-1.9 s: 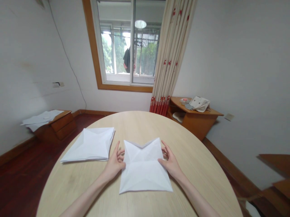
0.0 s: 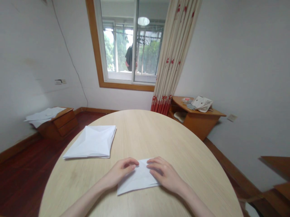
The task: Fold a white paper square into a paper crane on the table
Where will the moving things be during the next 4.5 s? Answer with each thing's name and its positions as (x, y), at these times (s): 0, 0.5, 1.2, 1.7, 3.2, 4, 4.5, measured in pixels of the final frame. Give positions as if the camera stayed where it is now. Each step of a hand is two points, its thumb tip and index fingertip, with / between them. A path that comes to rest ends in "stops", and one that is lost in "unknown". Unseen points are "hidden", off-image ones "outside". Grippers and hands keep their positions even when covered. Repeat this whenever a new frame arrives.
white paper square: (141, 174) (141, 172) (140, 169) (140, 169) (141, 168) stops
left hand: (136, 167)/(139, 167) (136, 174)/(139, 165) (137, 172)/(141, 159) (138, 174)/(140, 159) (138, 177)/(139, 158) (134, 184)/(140, 161) (128, 178)/(139, 161)
right hand: (151, 170)/(145, 169) (147, 175)/(141, 164) (143, 174)/(139, 159) (142, 175)/(141, 159) (149, 176)/(147, 158) (147, 183)/(148, 160) (149, 176)/(148, 163)

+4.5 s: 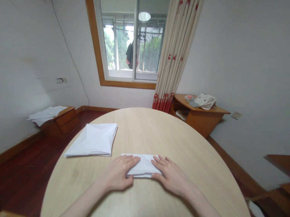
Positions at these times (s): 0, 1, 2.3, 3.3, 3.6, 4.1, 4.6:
left hand: (130, 177)/(141, 160) (127, 159)/(136, 150) (129, 160)/(134, 144) (131, 169)/(141, 161) (135, 170)/(140, 163) (137, 168)/(140, 169) (136, 161)/(138, 162)
right hand: (151, 175)/(151, 161) (163, 163)/(154, 157) (155, 162)/(149, 148) (150, 172)/(145, 164) (151, 168)/(147, 159) (153, 161)/(153, 149) (151, 160)/(149, 148)

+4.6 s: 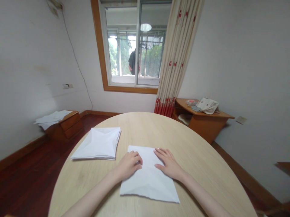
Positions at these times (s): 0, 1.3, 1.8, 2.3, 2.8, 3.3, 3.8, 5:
left hand: (140, 165)/(142, 166) (136, 164)/(135, 146) (136, 160)/(138, 147) (130, 156)/(137, 144) (128, 153)/(132, 141) (130, 156)/(131, 146) (131, 157)/(135, 153) (140, 169)/(142, 166)
right hand: (155, 164)/(153, 152) (155, 162)/(161, 142) (157, 160)/(162, 142) (160, 158)/(164, 141) (163, 154)/(164, 143) (167, 158)/(163, 148) (167, 162)/(159, 156) (152, 171)/(145, 163)

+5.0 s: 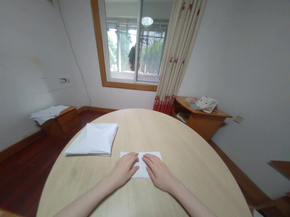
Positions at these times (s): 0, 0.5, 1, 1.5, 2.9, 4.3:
left hand: (137, 166)/(139, 163) (138, 166)/(142, 156) (137, 166)/(140, 155) (137, 166)/(134, 153) (139, 179)/(141, 156) (131, 154)/(135, 147)
right hand: (148, 168)/(141, 159) (145, 167)/(141, 155) (146, 167)/(141, 155) (145, 166)/(149, 153) (146, 175)/(145, 157) (157, 159)/(155, 146)

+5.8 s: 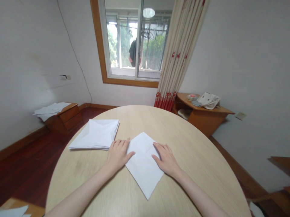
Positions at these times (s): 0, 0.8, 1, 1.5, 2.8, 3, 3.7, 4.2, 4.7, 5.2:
white paper square: (144, 160) (145, 162) (144, 162) (144, 161) (145, 160) (145, 160) (145, 160) (145, 161) (147, 162) (148, 164)
left hand: (133, 150)/(131, 139) (136, 155)/(135, 142) (135, 154)/(135, 141) (133, 153)/(136, 139) (130, 149)/(134, 136) (130, 149)/(134, 137) (132, 149)/(137, 145) (131, 149)/(137, 145) (132, 154)/(136, 142) (130, 154)/(138, 145)
right hand: (154, 154)/(152, 144) (153, 156)/(151, 144) (154, 155)/(151, 143) (154, 155)/(154, 140) (160, 148)/(156, 141) (161, 148)/(157, 142) (155, 152)/(156, 138) (158, 150)/(153, 146) (160, 149)/(154, 145) (165, 149)/(155, 146)

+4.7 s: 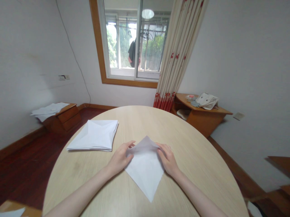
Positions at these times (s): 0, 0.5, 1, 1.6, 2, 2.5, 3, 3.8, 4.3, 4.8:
white paper square: (145, 163) (146, 165) (146, 169) (145, 170) (145, 170) (144, 166) (143, 164) (143, 164) (141, 166) (141, 173)
left hand: (130, 155)/(135, 143) (129, 155)/(137, 145) (138, 164)/(141, 157) (139, 164)/(142, 162) (140, 165)/(142, 165) (139, 163)/(142, 156) (139, 162)/(141, 154) (138, 162)/(141, 154) (137, 162)/(141, 154) (136, 157)/(138, 155)
right hand: (159, 149)/(153, 145) (163, 149)/(153, 147) (162, 151)/(152, 156) (150, 159)/(146, 159) (150, 162)/(144, 161) (148, 162)/(142, 156) (147, 161)/(141, 152) (158, 150)/(154, 149) (163, 148)/(166, 155) (161, 148)/(164, 156)

